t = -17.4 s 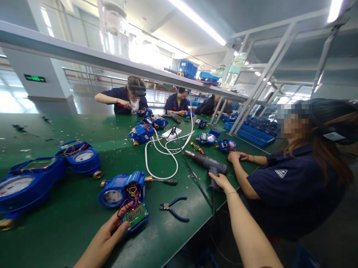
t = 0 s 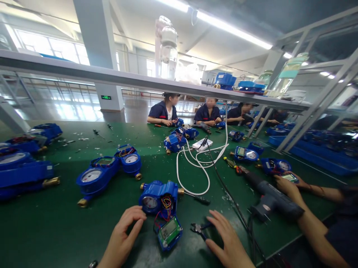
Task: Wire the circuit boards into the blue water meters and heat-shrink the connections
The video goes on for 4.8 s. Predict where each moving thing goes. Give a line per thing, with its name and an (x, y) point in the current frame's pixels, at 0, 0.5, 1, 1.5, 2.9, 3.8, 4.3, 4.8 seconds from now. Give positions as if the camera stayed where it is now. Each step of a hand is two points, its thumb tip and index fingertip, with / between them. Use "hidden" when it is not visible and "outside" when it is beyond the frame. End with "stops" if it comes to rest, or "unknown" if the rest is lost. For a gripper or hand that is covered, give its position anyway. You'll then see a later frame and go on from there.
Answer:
green LCD circuit board in blue tray: (169, 232) (169, 232) (169, 232) (170, 232) (169, 234) (171, 235) (161, 231) (162, 230)
screwdriver with dark green handle: (197, 199) (204, 202) (213, 206) (189, 226) (181, 245) (183, 247) (174, 244) (182, 245)
left hand: (142, 220)/(144, 222) (156, 239)/(156, 228) (160, 244)/(153, 237) (161, 234)/(154, 241) (163, 242)/(160, 243) (161, 233)/(171, 232) (154, 206)/(170, 212) (159, 205)/(173, 214)
right hand: (209, 236)/(208, 218) (193, 201)/(195, 196) (209, 207)/(210, 203) (179, 239)/(184, 223) (164, 251)/(177, 223) (168, 250)/(177, 224) (161, 246)/(170, 218) (181, 253)/(179, 235)

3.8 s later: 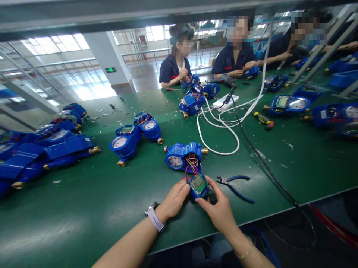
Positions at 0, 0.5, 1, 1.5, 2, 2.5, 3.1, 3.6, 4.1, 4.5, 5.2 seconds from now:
green LCD circuit board in blue tray: (199, 185) (190, 182) (190, 182) (191, 187) stops
screwdriver with dark green handle: (210, 194) (202, 192) (210, 192) (205, 209) (200, 208) (198, 209) (199, 209) (198, 208) (197, 209) stops
left hand: (190, 184)/(199, 184) (179, 164)/(196, 169) (184, 163)/(199, 170) (189, 171)/(200, 174) (186, 173)/(199, 177) (185, 172)/(201, 179) (186, 174)/(201, 180) (187, 175)/(201, 180) (189, 174)/(201, 180) (187, 175)/(201, 179) (185, 173)/(199, 178)
right hand: (198, 195)/(203, 177) (191, 192)/(196, 173) (210, 198)/(206, 185) (211, 223)/(199, 206) (208, 222)/(196, 204) (208, 225)/(193, 209) (209, 223)/(194, 211) (210, 224)/(192, 209) (206, 225)/(190, 209) (207, 226)/(191, 209) (204, 226)/(189, 206)

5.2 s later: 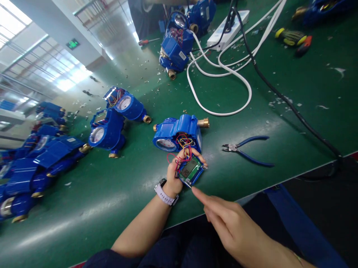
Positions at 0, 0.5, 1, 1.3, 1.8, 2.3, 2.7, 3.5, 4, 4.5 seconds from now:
screwdriver with dark green handle: (197, 192) (197, 191) (196, 187) (202, 189) (215, 193) (215, 200) (205, 196) (204, 193) (202, 194) (205, 197)
left hand: (175, 157)/(198, 155) (175, 155)/(196, 153) (177, 155)/(197, 153) (178, 154)/(197, 153) (179, 157)/(198, 154) (182, 156)/(202, 152) (181, 156)/(202, 152) (181, 155)/(201, 157) (183, 155)/(201, 157) (183, 160)/(203, 159)
right hand: (211, 206)/(191, 188) (209, 206)/(191, 188) (205, 202)/(190, 179) (200, 198)/(182, 179) (211, 189)/(200, 177) (227, 218)/(208, 204) (222, 206)/(200, 197) (222, 204)/(198, 191) (241, 220)/(202, 194) (234, 215)/(202, 196)

